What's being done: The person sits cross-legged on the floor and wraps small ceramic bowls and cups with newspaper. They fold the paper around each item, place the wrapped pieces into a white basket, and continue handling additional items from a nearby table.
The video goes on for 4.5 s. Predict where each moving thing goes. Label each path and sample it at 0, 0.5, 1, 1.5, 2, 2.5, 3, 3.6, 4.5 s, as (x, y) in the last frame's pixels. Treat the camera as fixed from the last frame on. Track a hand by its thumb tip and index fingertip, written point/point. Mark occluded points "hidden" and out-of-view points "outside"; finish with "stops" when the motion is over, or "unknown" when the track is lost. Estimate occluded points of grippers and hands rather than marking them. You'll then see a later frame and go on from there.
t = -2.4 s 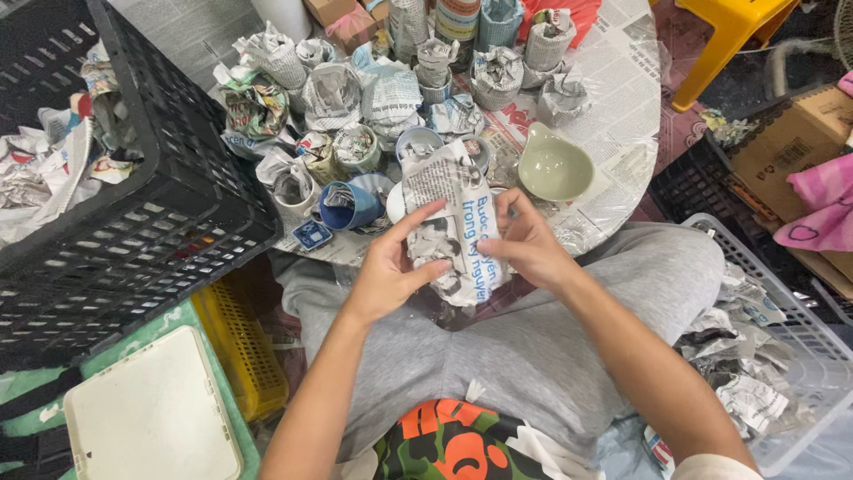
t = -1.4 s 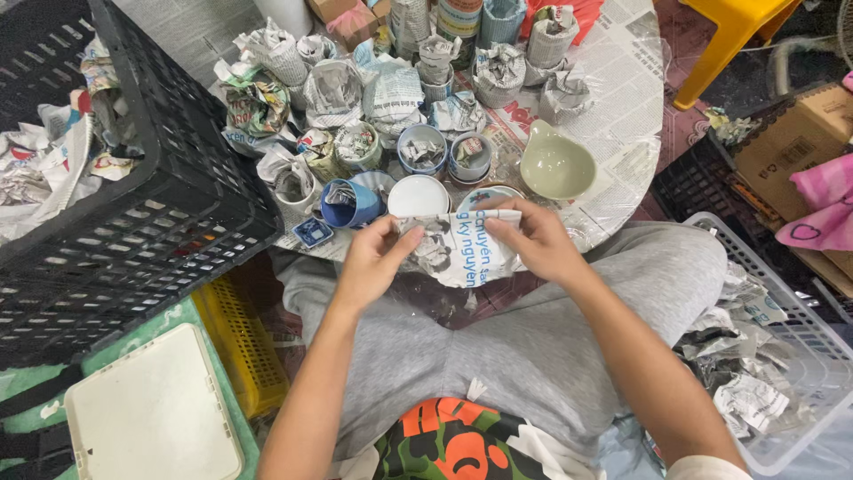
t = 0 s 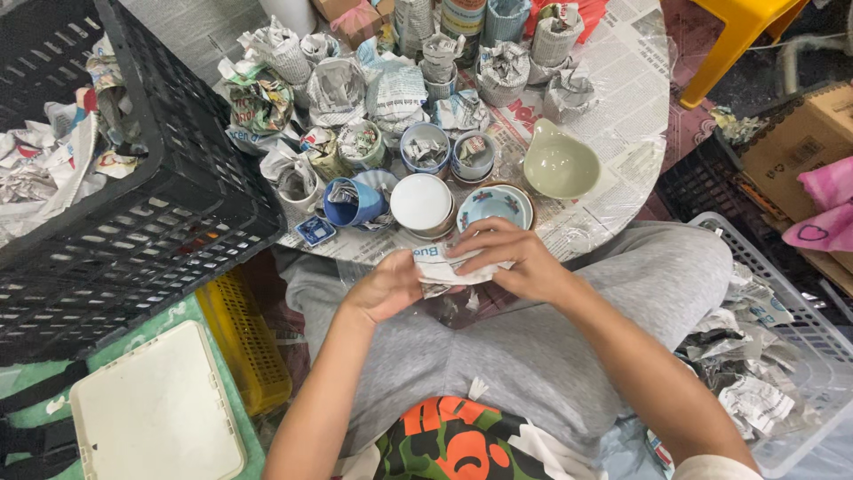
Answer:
newspaper piece with blue headline: (456, 263) (461, 274) (478, 292) (455, 260) (451, 256) (527, 286) hidden hidden hidden
left hand: (420, 270)/(447, 251) (451, 281)/(456, 273) (455, 305)/(463, 301) (446, 259)/(461, 247) (440, 247)/(454, 247) (506, 269)/(487, 258) (613, 362)/(616, 360) (604, 360)/(608, 356) (497, 310)/(505, 293)
right hand: (493, 273)/(461, 270) (473, 266)/(465, 235) (477, 280)/(470, 246) (466, 264)/(459, 245) (492, 281)/(469, 259) (566, 308)/(550, 287) (739, 376)/(731, 360) (677, 352)/(681, 356) (565, 116)/(562, 95)

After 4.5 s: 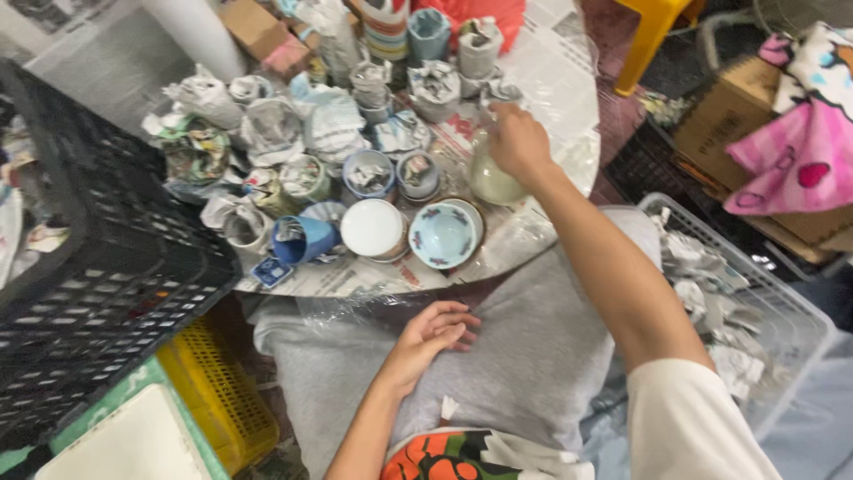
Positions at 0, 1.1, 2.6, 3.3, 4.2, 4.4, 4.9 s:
newspaper wrapper with black print: (501, 96) (387, 278) (382, 312) (409, 311) (390, 299) (372, 294) (382, 298)
left hand: (459, 328)/(466, 309) (327, 293)/(367, 261) (310, 302)/(364, 284) (363, 308)/(361, 285) (323, 305)/(352, 274) (308, 302)/(348, 277) (308, 310)/(330, 276)
right hand: (495, 131)/(489, 111) (406, 307)/(391, 292) (420, 312)/(422, 311) (400, 330)/(390, 309) (380, 333)/(375, 319) (380, 348)/(365, 336) (359, 375)/(344, 328)

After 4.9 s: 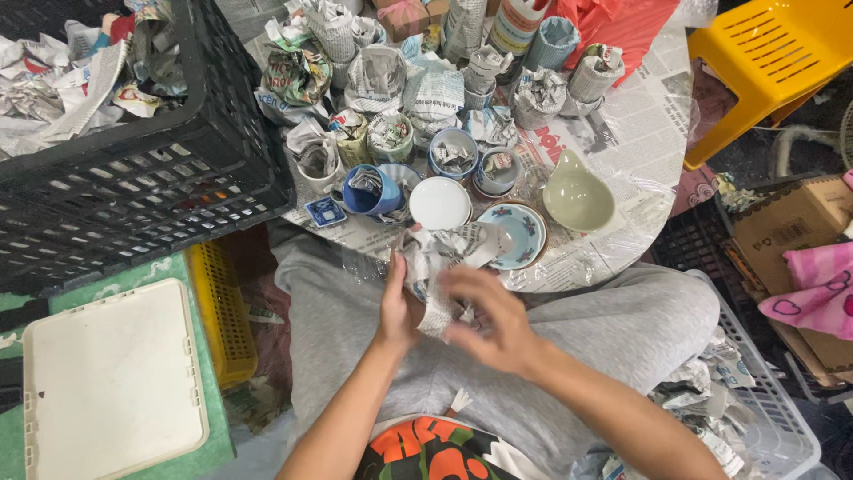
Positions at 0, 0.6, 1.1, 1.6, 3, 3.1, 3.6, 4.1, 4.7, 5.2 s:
newspaper wrapper with black print: (443, 271) (439, 267) (418, 298) (438, 302) (483, 300) (495, 297) (495, 343) (500, 330) (502, 305) (474, 256)
small brown cup with white interior: hidden hidden (436, 271) (451, 286) (487, 263) (499, 247) (556, 200) (601, 181) (583, 184) (583, 189)
left hand: (394, 255)/(418, 231) (410, 260)/(449, 252) (430, 265)/(446, 244) (423, 258)/(459, 255) (461, 295)/(470, 257) (476, 291)/(474, 258) (487, 312)/(487, 308) (487, 294)/(490, 296) (479, 280)/(478, 270) (448, 248)/(437, 232)
right hand: (439, 332)/(441, 284) (446, 315)/(448, 302) (463, 329)/(445, 307) (515, 229)/(517, 216) (506, 268)/(516, 265) (519, 254)/(527, 251) (579, 205)/(587, 211) (623, 195)/(631, 201) (605, 196)/(625, 192) (595, 189)/(609, 165)

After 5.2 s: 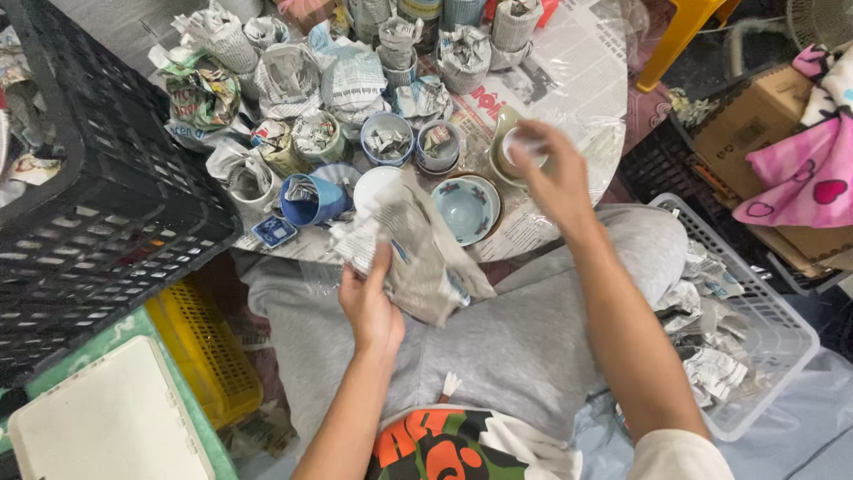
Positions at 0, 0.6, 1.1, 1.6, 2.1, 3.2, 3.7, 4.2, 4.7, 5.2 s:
newspaper wrapper with black print: (413, 251) (397, 214) (409, 259) (425, 295) (447, 324) (416, 287) (412, 282) (382, 279) (439, 246) (509, 149)
left hand: (383, 249)/(371, 235) (364, 236)/(334, 226) (369, 271)/(369, 257) (375, 327)/(398, 312) (439, 321)/(459, 321) (403, 301)/(407, 278) (404, 290)/(419, 272) (387, 278)/(401, 270) (428, 254)/(411, 236) (499, 153)/(489, 132)
right hand: (512, 157)/(524, 128) (453, 214)/(446, 194) (457, 241)/(441, 217) (476, 258)/(468, 260) (467, 266)/(432, 249) (424, 257)/(420, 250) (415, 259)/(413, 251) (406, 300)/(397, 279) (452, 244)/(442, 227) (528, 147)/(528, 133)

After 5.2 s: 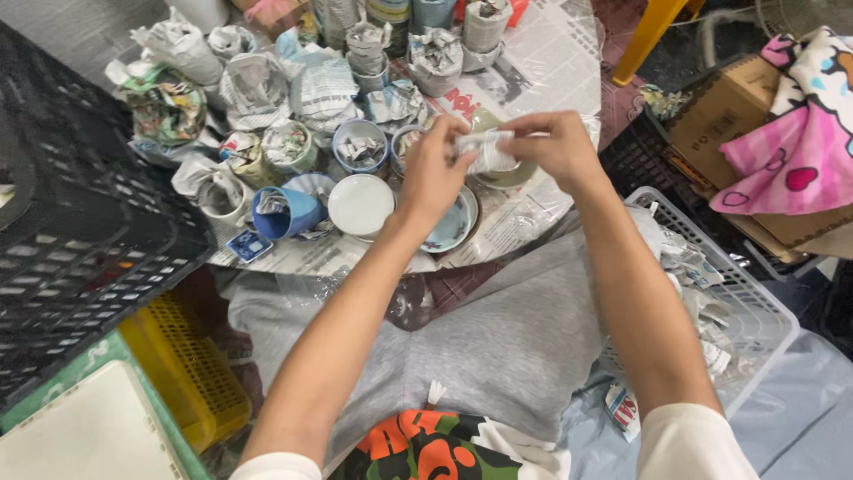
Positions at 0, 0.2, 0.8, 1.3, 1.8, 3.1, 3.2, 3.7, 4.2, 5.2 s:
newspaper wrapper with black print: (485, 151) (509, 138) hidden hidden (493, 146) hidden hidden hidden (489, 159) (489, 159)
newspaper wrapper with blue patches and photo: (395, 103) (395, 103) (395, 103) (395, 103) (395, 103) (396, 102) (398, 101) (395, 104) (404, 77) (391, 251)
left hand: (474, 156)/(463, 134) (486, 156)/(491, 144) (507, 177)/(499, 153) (497, 180)/(497, 171) (504, 175)/(507, 159) (404, 237)/(413, 219) (403, 243)/(412, 223) (387, 257)/(396, 239) (355, 239)/(356, 216) (363, 256)/(359, 229)
right hand: (504, 148)/(504, 134) (520, 134)/(532, 124) (508, 145)/(508, 142) (505, 158)/(496, 151) (510, 127)/(502, 118) (413, 112)/(395, 109) (411, 105)/(400, 107) (417, 118)/(408, 100) (415, 105)/(409, 87) (388, 242)/(379, 216)

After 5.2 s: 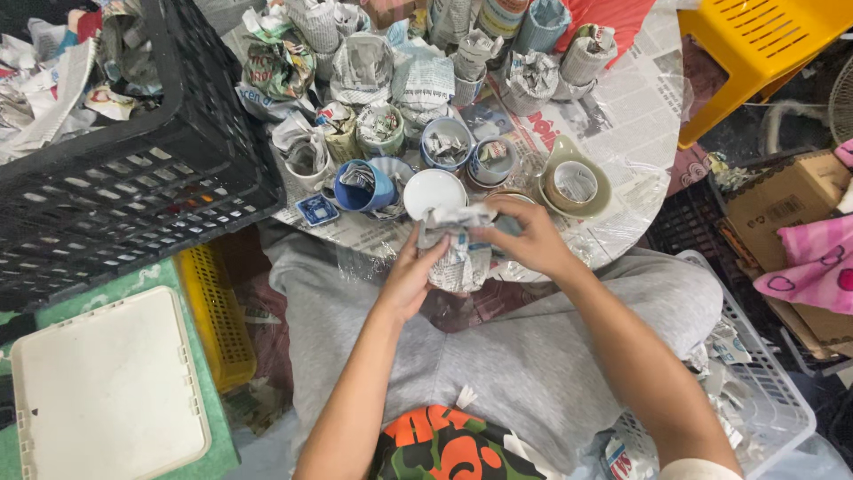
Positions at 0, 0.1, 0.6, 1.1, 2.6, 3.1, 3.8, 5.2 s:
newspaper wrapper with blue patches and photo: (457, 247) (462, 238) (473, 234) (463, 239) (501, 220) (476, 280) (443, 253) (470, 303)
left hand: (444, 243)/(441, 217) (454, 247)/(448, 217) (462, 259)/(469, 247) (413, 230)/(451, 225) (424, 276)/(435, 280) (462, 283)/(459, 244) (428, 257)/(415, 212) (444, 269)/(434, 216)
right hand: (478, 235)/(474, 209) (484, 219)/(475, 205) (495, 204)/(487, 196) (482, 240)/(481, 231) (529, 204)/(523, 208) (490, 244)/(486, 235) (467, 287)/(462, 257) (490, 246)/(492, 226)

